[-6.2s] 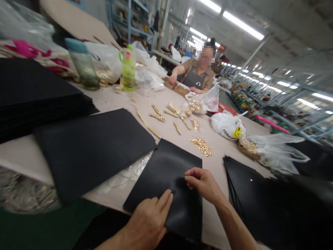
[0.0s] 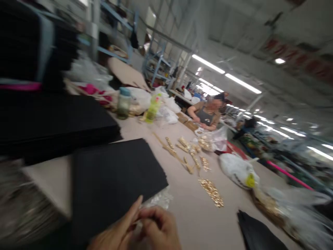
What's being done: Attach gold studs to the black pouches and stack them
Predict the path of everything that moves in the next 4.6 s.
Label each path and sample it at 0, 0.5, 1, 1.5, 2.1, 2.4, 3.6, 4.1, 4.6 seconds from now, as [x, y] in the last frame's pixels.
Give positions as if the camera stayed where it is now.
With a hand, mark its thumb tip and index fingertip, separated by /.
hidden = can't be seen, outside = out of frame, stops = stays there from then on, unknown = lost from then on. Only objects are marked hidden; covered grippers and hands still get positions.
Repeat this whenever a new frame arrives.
black pouch: [117, 182] [118, 184] [119, 191] outside outside outside hidden hidden hidden
left hand: [138, 220]/[144, 194] [59, 219]/[64, 213] [83, 203]/[88, 191] outside/[144, 245] outside outside unknown
right hand: [143, 221]/[138, 222] [134, 173]/[131, 171] [130, 188]/[127, 191] [165, 221]/[165, 220] [172, 247]/[169, 249] [168, 244]/[165, 247] [223, 216]/[217, 209] [221, 202]/[218, 201] [206, 231]/[202, 229]

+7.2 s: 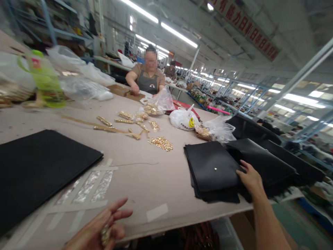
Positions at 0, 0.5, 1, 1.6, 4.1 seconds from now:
black pouch: [42, 170] [42, 170] [42, 170] outside [119, 191]
handful of gold studs: [106, 234] [106, 222] [56, 228] outside hidden
left hand: [109, 205]/[127, 199] [90, 202]/[119, 187] [24, 223]/[73, 193] outside [99, 233]/[126, 193]
right hand: [240, 168]/[244, 160] [126, 216]/[118, 208] [66, 218]/[59, 229] [22, 187]/[19, 194] [145, 170]/[144, 171]

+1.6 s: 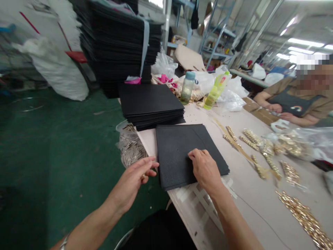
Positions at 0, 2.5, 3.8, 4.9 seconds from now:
black pouch: [188, 154] [259, 247] hidden [243, 241]
left hand: [153, 160]/[156, 159] outside unknown
right hand: [193, 156]/[190, 159] outside/[291, 248] outside/[313, 243] outside

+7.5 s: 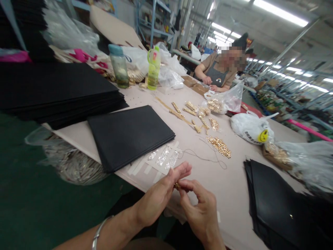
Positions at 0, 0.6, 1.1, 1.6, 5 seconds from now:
black pouch: [130, 135] [130, 135] [130, 135] [130, 142] [186, 178]
handful of gold studs: [176, 185] [128, 171] [86, 159] hidden hidden
left hand: [170, 168]/[188, 164] [158, 162]/[174, 157] [93, 139]/[105, 137] [90, 161]/[96, 162] [170, 205]/[189, 189]
right hand: [183, 191]/[177, 185] [170, 176]/[164, 175] [144, 138]/[143, 136] [141, 144]/[139, 145] [227, 156]/[225, 159]

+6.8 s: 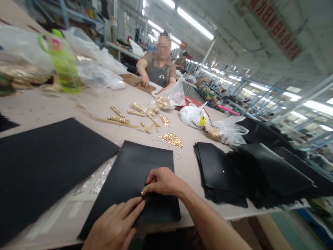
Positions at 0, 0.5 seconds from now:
black pouch: [139, 187] [168, 186]
gold stud: [143, 194] [172, 192]
right hand: [145, 192]/[149, 185] [192, 178]/[188, 166]

